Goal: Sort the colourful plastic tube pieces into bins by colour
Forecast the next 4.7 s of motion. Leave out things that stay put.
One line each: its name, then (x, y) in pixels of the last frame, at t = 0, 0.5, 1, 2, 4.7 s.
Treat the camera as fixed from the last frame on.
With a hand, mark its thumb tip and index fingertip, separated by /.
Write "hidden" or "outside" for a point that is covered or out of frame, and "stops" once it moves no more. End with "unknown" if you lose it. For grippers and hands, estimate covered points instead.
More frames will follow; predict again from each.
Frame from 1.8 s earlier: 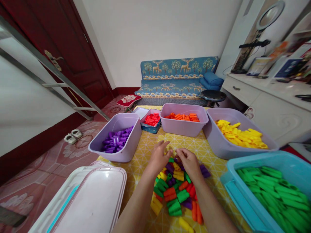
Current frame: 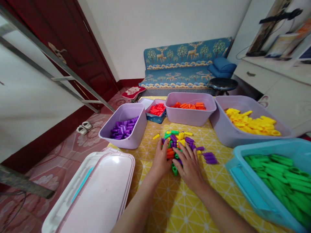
pale pink plastic lid: (101, 195) (102, 193) (100, 189) (90, 191) (94, 188)
left hand: (170, 160)/(168, 140) (139, 185)/(138, 167) (124, 197)/(125, 203) (115, 186)/(119, 185) (91, 154)/(93, 152)

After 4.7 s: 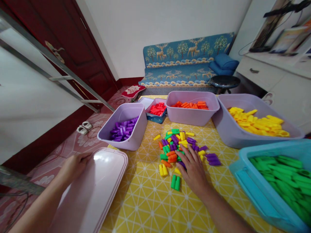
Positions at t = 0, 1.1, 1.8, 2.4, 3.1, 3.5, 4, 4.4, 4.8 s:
pile of colourful tube pieces: (177, 151) (178, 152) (182, 151) (185, 153) (180, 152) stops
pale pink plastic lid: (93, 192) (96, 184) stops
green tube pieces: hidden (181, 156) (187, 149) hidden hidden hidden hidden hidden hidden
green tube pieces: hidden hidden hidden hidden (184, 152) (185, 152) (295, 156) hidden hidden
left hand: (90, 156)/(92, 154) (173, 169)/(176, 154) (181, 159)/(181, 146) (181, 157)/(183, 152) (177, 159)/(180, 145) (176, 152)/(179, 151) stops
right hand: (179, 162)/(176, 152) (183, 162)/(181, 148) (187, 149)/(186, 147) (294, 164)/(263, 144) (184, 153)/(180, 144) (180, 153)/(181, 147) (299, 159)/(281, 145) outside/(310, 147) (183, 148)/(181, 137)

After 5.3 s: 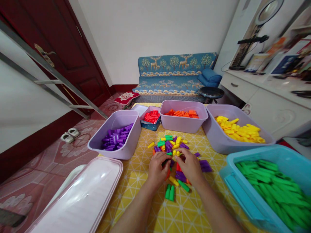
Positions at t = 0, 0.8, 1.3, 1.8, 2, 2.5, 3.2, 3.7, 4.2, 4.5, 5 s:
pile of colourful tube pieces: (173, 161) (175, 161) (173, 164) (174, 164) (174, 164) (172, 165) (170, 165) (169, 164) (174, 167) stops
purple tube pieces: hidden hidden hidden hidden hidden (168, 156) (167, 156) (118, 135) hidden hidden hidden
left hand: (169, 161)/(173, 159) (169, 161)/(173, 159) (170, 163)/(172, 162) (171, 163)/(174, 161) (170, 163)/(173, 160) (169, 159)/(168, 152) (166, 157)/(167, 152) (118, 134)/(118, 129) (166, 153)/(159, 140) (180, 160)/(182, 146) (170, 149)/(172, 146)
right hand: (178, 156)/(175, 152) (184, 145)/(184, 136) (185, 155)/(180, 150) (184, 164)/(178, 153) (182, 161)/(180, 154) (175, 159)/(168, 151) (174, 162)/(171, 164) (173, 162)/(170, 164) (194, 151)/(195, 146) (186, 152)/(185, 144) (181, 158)/(176, 147)

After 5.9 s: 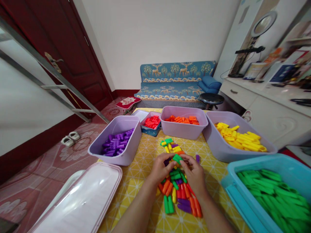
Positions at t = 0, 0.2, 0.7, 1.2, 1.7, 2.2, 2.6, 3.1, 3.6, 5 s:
pile of colourful tube pieces: (176, 179) (176, 179) (176, 179) (178, 178) (178, 179) (178, 180) (178, 180) (178, 180) (178, 180) (172, 173)
green tube pieces: (177, 159) (188, 154) hidden hidden hidden hidden hidden hidden hidden hidden
yellow tube pieces: hidden hidden (189, 162) (184, 162) (182, 159) (183, 159) (195, 148) hidden hidden hidden
left hand: (177, 163)/(177, 156) (176, 162)/(177, 158) (174, 161)/(177, 158) (175, 161)/(177, 157) (177, 165)/(180, 157) (171, 167)/(179, 159) (170, 165)/(178, 160) (171, 164)/(177, 160) (173, 163)/(177, 159) (170, 165)/(173, 151)
right hand: (182, 161)/(181, 156) (190, 158)/(191, 152) (214, 157)/(209, 147) (189, 165)/(183, 158) (187, 159)/(182, 154) (185, 161)/(181, 157) (194, 149)/(193, 147) (235, 139)/(230, 135) outside/(168, 212) (178, 162)/(175, 149)

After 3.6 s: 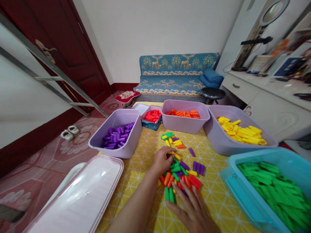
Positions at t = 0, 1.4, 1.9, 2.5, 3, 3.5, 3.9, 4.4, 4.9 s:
pile of colourful tube pieces: (178, 170) (173, 166) (173, 168) (173, 167) (173, 167) (172, 168) (173, 168) (173, 170) (176, 170)
purple tube pieces: hidden (168, 152) (166, 153) (166, 147) (123, 131) hidden hidden hidden hidden
green tube pieces: hidden (174, 136) (174, 136) (174, 136) (174, 136) (174, 136) (172, 143) (175, 149) (178, 147)
left hand: (174, 156)/(177, 152) (170, 157)/(174, 144) (175, 156)/(173, 146) (168, 147)/(167, 143) (131, 132)/(131, 128) (176, 142)/(172, 131) (173, 146)/(177, 144) (171, 154)/(178, 144) (177, 150)/(179, 150)
right hand: (177, 221)/(169, 201) (179, 155)/(176, 142) (181, 151)/(181, 147) (182, 152)/(179, 150) (182, 152)/(179, 151) (182, 152)/(179, 151) (185, 150)/(182, 149) (181, 155)/(177, 145) (182, 152)/(180, 147)

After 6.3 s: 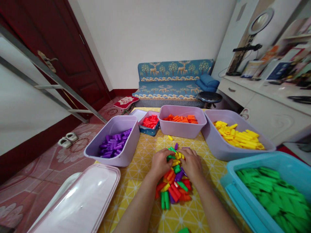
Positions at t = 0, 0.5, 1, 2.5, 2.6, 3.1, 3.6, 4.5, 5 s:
pile of colourful tube pieces: (174, 179) (175, 178) (176, 179) (171, 168) (173, 166) (171, 166) stops
yellow tube pieces: (179, 156) (181, 157) (198, 140) hidden hidden hidden hidden hidden hidden
left hand: (172, 161)/(175, 154) (173, 161)/(176, 153) (173, 162)/(175, 157) (175, 180)/(168, 152) (177, 173)/(171, 150) (168, 155)/(167, 145) (168, 153)/(168, 147) (170, 156)/(170, 150) (167, 152)/(169, 151)
right hand: (184, 158)/(177, 151) (181, 157)/(179, 154) (201, 146)/(202, 139) (179, 164)/(178, 155) (181, 162)/(178, 155) (183, 153)/(180, 148) (180, 156)/(177, 155) (175, 158)/(172, 149) (177, 157)/(175, 155)

